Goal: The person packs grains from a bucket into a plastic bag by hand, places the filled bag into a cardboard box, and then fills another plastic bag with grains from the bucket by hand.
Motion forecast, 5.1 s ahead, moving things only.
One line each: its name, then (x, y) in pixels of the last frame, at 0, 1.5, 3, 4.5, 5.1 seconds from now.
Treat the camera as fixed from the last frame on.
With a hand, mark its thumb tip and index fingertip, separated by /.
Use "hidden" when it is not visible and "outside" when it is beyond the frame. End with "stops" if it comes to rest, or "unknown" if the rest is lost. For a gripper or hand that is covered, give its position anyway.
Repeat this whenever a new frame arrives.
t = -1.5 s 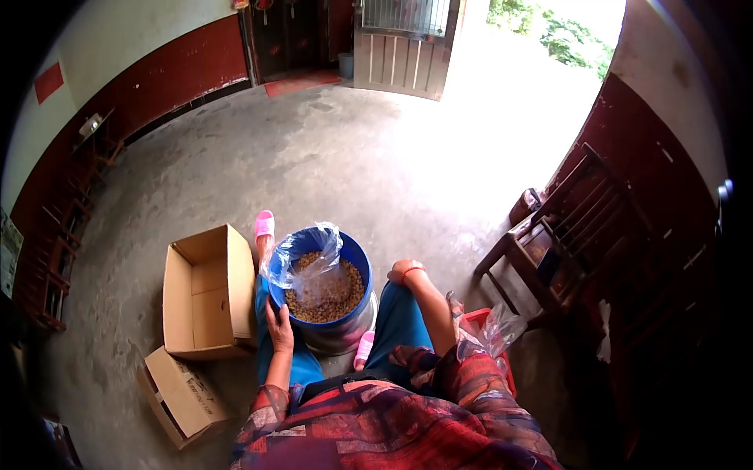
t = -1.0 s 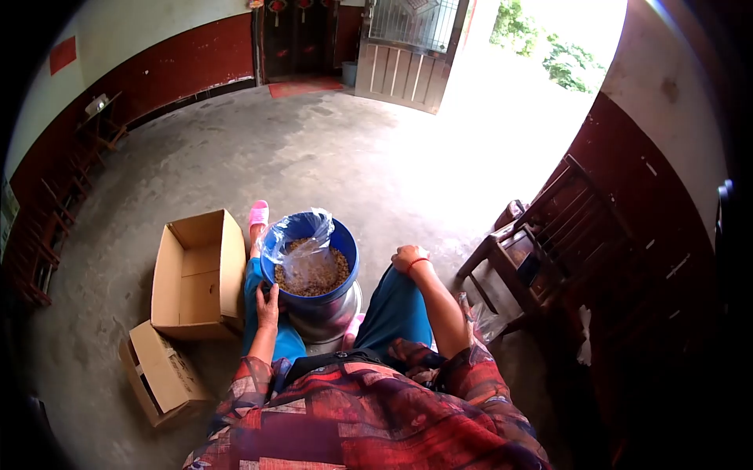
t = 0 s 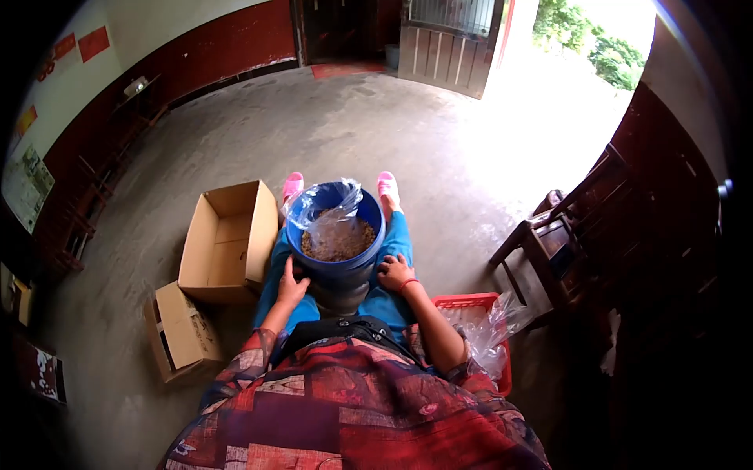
left hand: (307, 279)/(292, 255) (328, 255)/(319, 232) (123, 434)/(101, 387) (319, 276)/(323, 260) (320, 281)/(324, 261)
right hand: (379, 274)/(378, 270) (385, 270)/(381, 269) (385, 269)/(383, 267) (382, 272)/(379, 270) (369, 240)/(367, 222)

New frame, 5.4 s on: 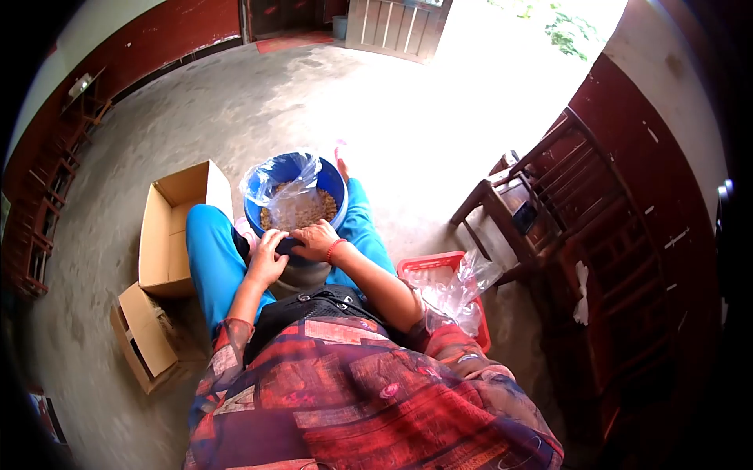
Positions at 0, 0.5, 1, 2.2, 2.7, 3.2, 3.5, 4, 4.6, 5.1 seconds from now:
left hand: (285, 257)/(288, 235) (286, 257)/(288, 236) (285, 259)/(288, 235) (285, 258)/(287, 236) (285, 258)/(286, 236) (285, 258)/(287, 236) (284, 257)/(287, 236) (255, 217)/(258, 209) (248, 191)/(242, 199) (233, 163)/(238, 164)
right hand: (298, 247)/(298, 239) (305, 248)/(301, 241) (305, 250)/(301, 240) (306, 248)/(302, 241) (306, 248)/(301, 241) (307, 247)/(301, 240) (306, 246)/(301, 242) (307, 247)/(302, 240) (303, 243)/(300, 239) (308, 153)/(314, 149)

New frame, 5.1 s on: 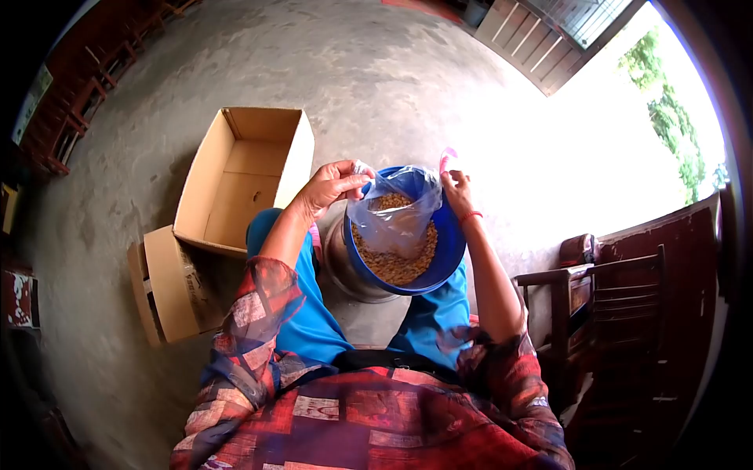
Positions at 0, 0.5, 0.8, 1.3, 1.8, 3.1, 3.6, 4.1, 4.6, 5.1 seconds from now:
clear plastic bag: (395, 213) (386, 213) (385, 213) (394, 213) (396, 212) (394, 225) (376, 232) (382, 231) (389, 240) (389, 236)
left hand: (367, 175)/(372, 178) (354, 168)/(362, 175) (350, 165)/(358, 175) (354, 161)/(365, 162) (348, 154)/(362, 154) (347, 150)/(354, 152) (381, 205)/(389, 186) (372, 176)/(384, 182) (361, 190)/(372, 189) (361, 176)/(374, 173)
right hand: (441, 178)/(446, 174) (440, 179)/(437, 182) (437, 186)/(433, 181) (476, 189)/(469, 190) (478, 185)/(469, 166) (444, 196)/(436, 200) (398, 196)/(384, 183) (440, 207)/(425, 194) (449, 250)/(437, 237) (441, 247)/(438, 233)

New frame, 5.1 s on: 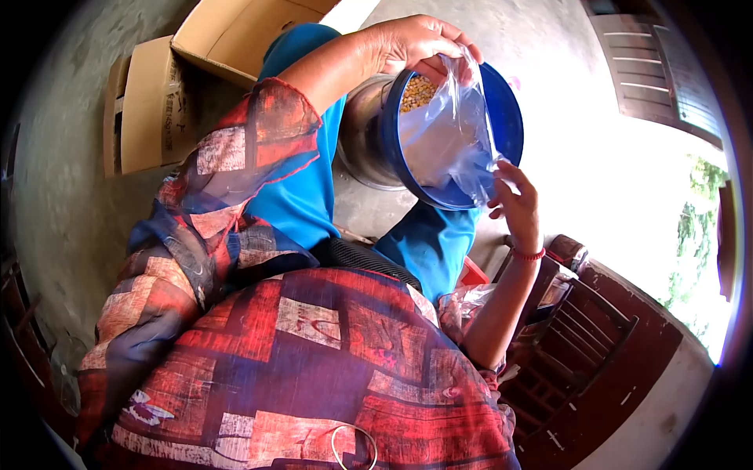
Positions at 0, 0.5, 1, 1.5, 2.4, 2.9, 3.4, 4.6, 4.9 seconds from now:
clear plastic bag: (449, 136) (454, 140) (455, 144) (454, 136) (441, 141) (446, 148) (436, 144) (441, 151) (442, 155)
left hand: (466, 53)/(480, 61) (449, 94)/(467, 87) (484, 87)/(471, 103) (493, 71)/(489, 83) (456, 108)/(474, 111) (455, 113)/(464, 116) (438, 106)/(448, 102) (425, 122)/(432, 130) (420, 131)/(425, 134)
right hand: (498, 182)/(500, 164) (517, 186)/(536, 161) (506, 191)/(520, 167) (431, 186)/(423, 172) (463, 175)/(478, 142) (528, 148)/(526, 131) (471, 145)/(473, 132) (472, 138)/(473, 134) (470, 93)/(464, 89)

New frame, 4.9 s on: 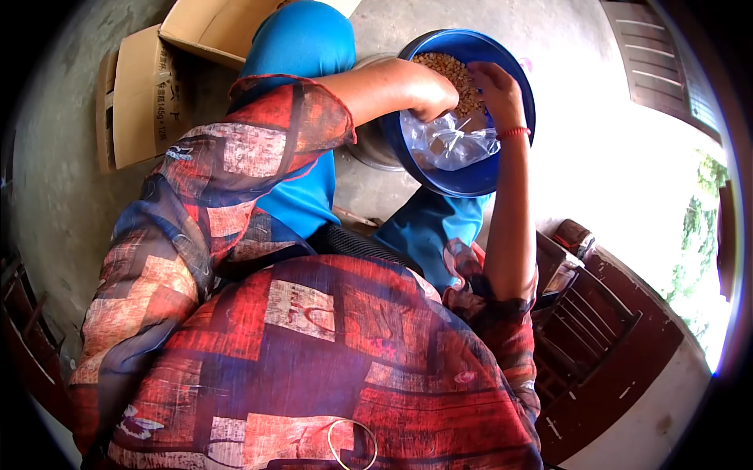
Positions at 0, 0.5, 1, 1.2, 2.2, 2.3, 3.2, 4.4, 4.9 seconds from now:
clear plastic bag: (447, 139) (440, 142) (448, 148) (451, 149) (451, 147) (450, 147) (448, 142) (451, 157) (451, 153)
handful of yellow grains: hidden hidden (447, 62) (470, 76) hidden hidden hidden hidden hidden
left hand: (424, 114)/(429, 116) (425, 116)/(432, 122) (425, 113)/(432, 118) (429, 113)/(437, 117) (423, 135)/(452, 118) (424, 131)/(460, 113) (434, 108)/(460, 111) (436, 123)/(448, 127) (435, 121)/(443, 121)
right hand: (477, 73)/(471, 69) (450, 57)/(448, 65) (454, 53)/(437, 55) (479, 62)/(465, 62) (464, 137)/(456, 129) (471, 137)/(461, 128) (483, 127)/(472, 121) (438, 77)/(446, 59) (432, 65)/(430, 60)

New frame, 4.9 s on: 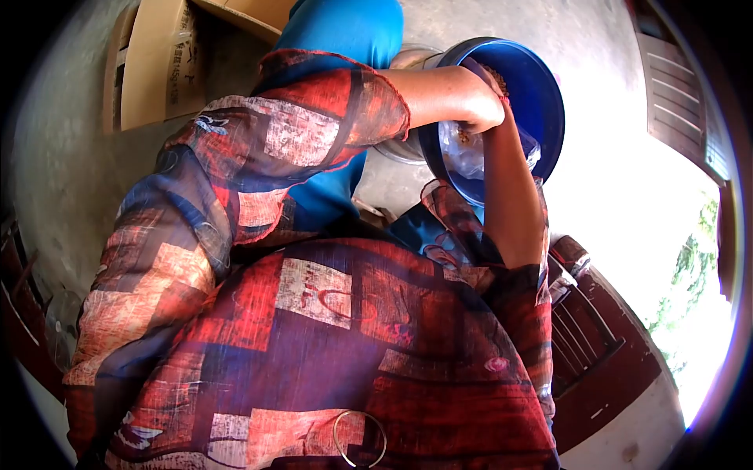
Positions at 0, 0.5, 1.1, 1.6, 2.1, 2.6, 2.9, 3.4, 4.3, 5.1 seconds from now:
clear plastic bag: (471, 150) (469, 150) (471, 146) (478, 144) (479, 145) (477, 144) (477, 142) (480, 143) (482, 150) (483, 142)
handful of yellow grains: hidden (474, 62) (508, 116) hidden hidden hidden hidden hidden hidden hidden
left hand: (460, 117)/(468, 118) (467, 114)/(473, 109) (466, 105)/(474, 110) (464, 104)/(470, 109) (466, 102)/(478, 108) (471, 103)/(488, 109) (498, 113)/(516, 115) (484, 110)/(489, 101) (497, 111)/(480, 104) (494, 100)/(492, 98)
right hand: (462, 63)/(460, 58) (483, 54)/(462, 53) (512, 94)/(501, 99) (458, 132)/(453, 123) (464, 138)/(459, 126) (462, 146)/(459, 132) (464, 145)/(461, 133) (495, 137)/(499, 128) (488, 141)/(483, 123) (449, 161)/(445, 147)

